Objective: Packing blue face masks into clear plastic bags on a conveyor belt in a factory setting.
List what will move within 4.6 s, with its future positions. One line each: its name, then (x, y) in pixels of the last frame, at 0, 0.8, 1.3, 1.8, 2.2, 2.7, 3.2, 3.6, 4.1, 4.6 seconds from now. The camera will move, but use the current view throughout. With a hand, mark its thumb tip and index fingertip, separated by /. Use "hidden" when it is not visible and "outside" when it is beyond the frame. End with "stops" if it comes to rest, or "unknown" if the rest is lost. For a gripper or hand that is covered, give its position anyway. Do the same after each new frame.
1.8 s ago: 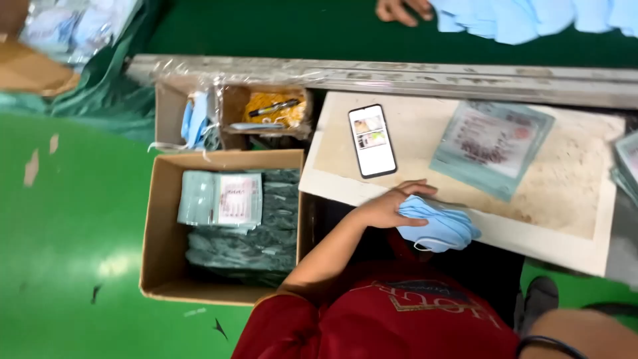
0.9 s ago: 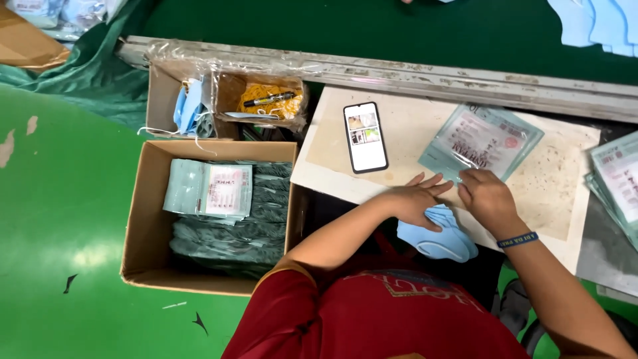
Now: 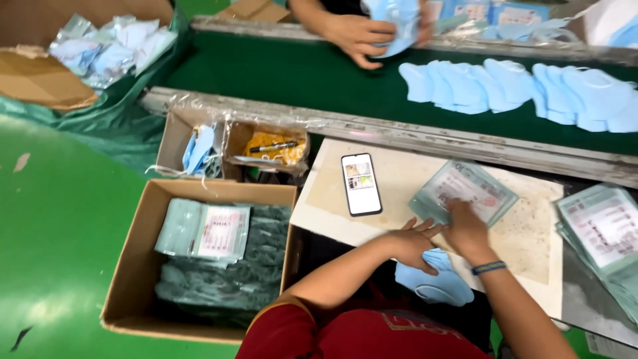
stack of blue face masks: (435, 279) (420, 241) (424, 212) (449, 257) (445, 309) (442, 302) (430, 289) hidden hidden hidden
printed clear plastic bag: (464, 195) (463, 209) (464, 202) (440, 260) (446, 306) (442, 298) (431, 287) hidden hidden hidden
stack of blue face masks: (465, 86) (465, 86) (465, 86) (465, 86) (465, 86) (465, 86) (465, 86) (465, 86) (465, 86) (482, 78)
left hand: (432, 278)/(443, 259) (414, 238)/(418, 225) (414, 226)/(420, 217) (423, 260)/(432, 252) (424, 318)/(430, 314) (433, 285)/(432, 272) (415, 262)/(419, 259) (303, 164)/(309, 157) (421, 95)/(395, 97) (451, 93)/(428, 66)
right hand: (447, 223)/(451, 203) (450, 230)/(444, 219) (429, 237)/(434, 210) (422, 294)/(425, 256) (444, 302)/(442, 286) (449, 282)/(449, 275) (478, 279)/(475, 271) (489, 184)/(491, 172) (476, 115)/(511, 103) (501, 92)/(524, 85)

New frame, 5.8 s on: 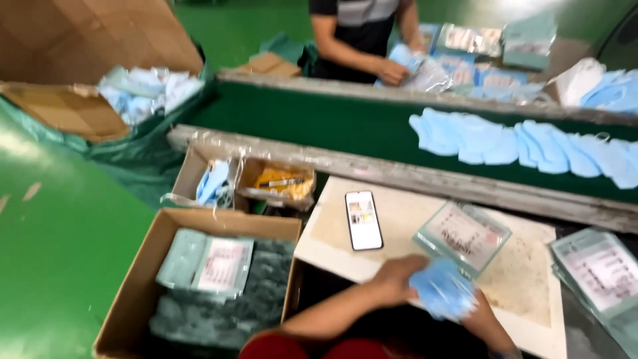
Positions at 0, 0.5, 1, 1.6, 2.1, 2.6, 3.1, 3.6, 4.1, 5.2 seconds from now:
stack of blue face masks: (443, 288) (420, 312) (415, 307) (438, 317) (441, 289) (433, 256) outside (460, 334) (466, 324) hidden
printed clear plastic bag: (464, 236) (462, 245) (464, 248) (477, 229) (470, 229) (439, 234) (428, 319) (503, 287) (545, 277) hidden
left hand: (424, 297)/(426, 267) (410, 311)/(420, 293) (420, 311)/(438, 269) (429, 328)/(434, 315) (430, 304)/(435, 295) (435, 275)/(434, 269) outside (424, 338)/(433, 330) (436, 320)/(438, 309) (358, 217)/(353, 208)
right hand: (428, 337)/(433, 313) (450, 281)/(444, 263) (448, 266)/(448, 265) (452, 282)/(459, 270) (465, 263)/(455, 261) (430, 285)/(436, 258) (438, 343)/(437, 321) (439, 333)/(439, 318) (444, 327)/(453, 327) (432, 229)/(433, 232)

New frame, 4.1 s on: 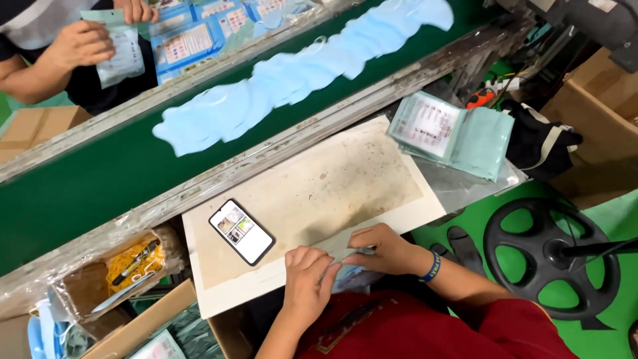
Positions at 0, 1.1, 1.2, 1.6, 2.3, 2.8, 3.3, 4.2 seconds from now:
stack of blue face masks: (209, 118) (209, 118) (209, 118) (176, 121) (233, 157) (332, 218) (319, 227) (328, 239)
left hand: (338, 267)/(333, 259) (221, 219)/(209, 213) (203, 204)/(188, 197) (146, 116)/(115, 141) (231, 172)/(208, 151) (331, 234)/(316, 204) (336, 244)/(311, 206) (342, 243)/(325, 212)
right hand: (349, 264)/(355, 256) (295, 169)/(298, 169) (293, 172)/(298, 173) (284, 168)/(290, 170) (293, 152)/(280, 136) (341, 232)/(326, 201) (345, 236)/(334, 198) (356, 245)/(344, 210)

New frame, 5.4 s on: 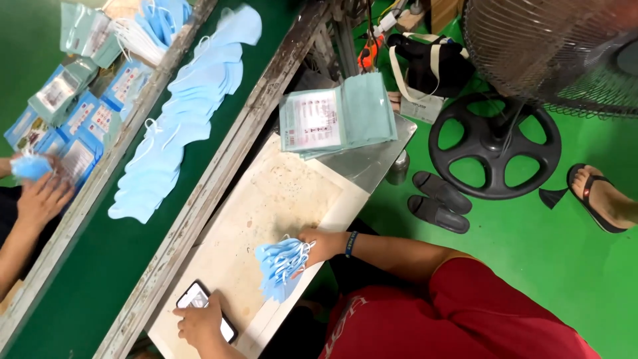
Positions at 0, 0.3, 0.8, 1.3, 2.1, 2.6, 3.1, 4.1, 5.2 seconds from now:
black smartphone: (206, 311) (206, 311) outside outside stops
stack of blue face masks: (281, 266) (283, 261) (319, 227) (307, 240) (268, 307) (255, 344) (289, 308) outside (316, 272)
printed clear plastic bag: hidden hidden hidden hidden hidden hidden (319, 209) (308, 242) (273, 201)
pile of printed plastic bags: (337, 117) (337, 117) (337, 117) (337, 117) (337, 117) (326, 124) (321, 210) (308, 249) (265, 215)
left hand: (215, 295)/(171, 313) (219, 295)/(179, 309) outside outside (263, 320)/(263, 302) (253, 357)/(250, 343) (280, 319)/(272, 291) outside (308, 272)/(298, 253)
right hand: (296, 276)/(288, 267) (295, 269)/(287, 259) (327, 245)/(319, 235) (323, 249)/(313, 239) (293, 170)/(292, 161) (325, 103)/(334, 92) (329, 190)/(347, 180) (306, 227)/(298, 218) (294, 222)/(291, 211)

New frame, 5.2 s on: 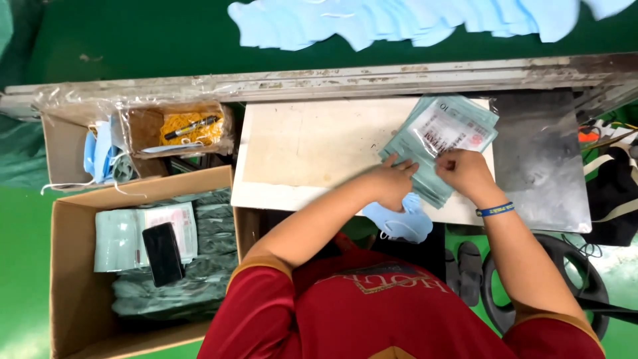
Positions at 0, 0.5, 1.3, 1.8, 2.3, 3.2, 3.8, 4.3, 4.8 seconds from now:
stack of blue face masks: (401, 218) (417, 204) (407, 181) (409, 236) (405, 232) hidden hidden hidden hidden
printed clear plastic bag: (442, 140) (445, 144) (403, 184) (407, 228) (406, 224) hidden hidden hidden hidden
stack of blue face masks: (409, 18) (409, 18) (409, 18) (409, 18) (409, 18) (409, 18) (374, 10) (310, 162) (308, 169)
left hand: (399, 213)/(402, 191) (408, 193)/(418, 166) (388, 199)/(403, 201) (391, 218)/(391, 201) (388, 217)/(383, 212) (289, 69)/(276, 59) (373, 21)/outside (309, 180)/(303, 136) (314, 184)/(312, 165)
right hand: (435, 171)/(441, 162) (450, 138)/(439, 135) (379, 221)/(371, 186) (410, 222)/(412, 212) (424, 219)/(423, 212) (400, 59)/(402, 43) (401, 30)/(421, 9) (333, 183)/(323, 144) (345, 163)/(337, 133)

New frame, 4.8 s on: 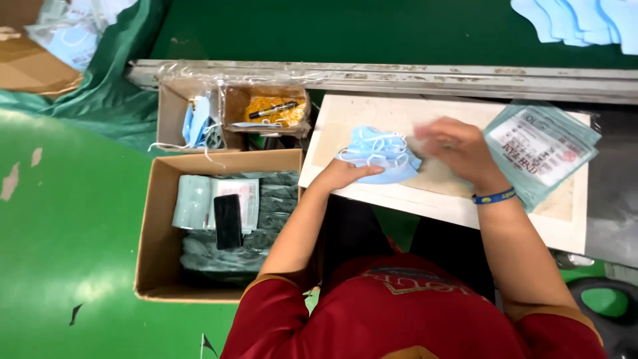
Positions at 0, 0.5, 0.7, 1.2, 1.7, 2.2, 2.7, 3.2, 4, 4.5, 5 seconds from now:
stack of blue face masks: (381, 155) (385, 167) (391, 178) (402, 181) (404, 198) (487, 224) (485, 223) (479, 175) (446, 152) (453, 197) (443, 229)
printed clear plastic bag: (539, 149) (539, 149) (539, 149) (539, 149) (551, 152) (531, 150) (532, 142) (542, 158) (503, 157) (444, 201) (442, 213)
left hand: (379, 173)/(380, 154) (381, 188)/(374, 144) (382, 184)/(380, 152) (386, 189)/(383, 165) (387, 198)/(389, 182) (463, 219)/(477, 188) (468, 219)/(469, 197) (459, 174)/(464, 161) (432, 173)/(433, 161) (436, 205)/(451, 203) (429, 224)/(442, 213)
right hand: (419, 155)/(416, 123) (396, 178)/(396, 162) (402, 188)/(402, 169) (410, 187)/(410, 164) (495, 191)/(496, 185) (523, 166)/(528, 166) (494, 152)/(502, 137) (517, 163)/(507, 153) (435, 180)/(445, 146) (420, 233)/(421, 208) (464, 198)/(464, 188)

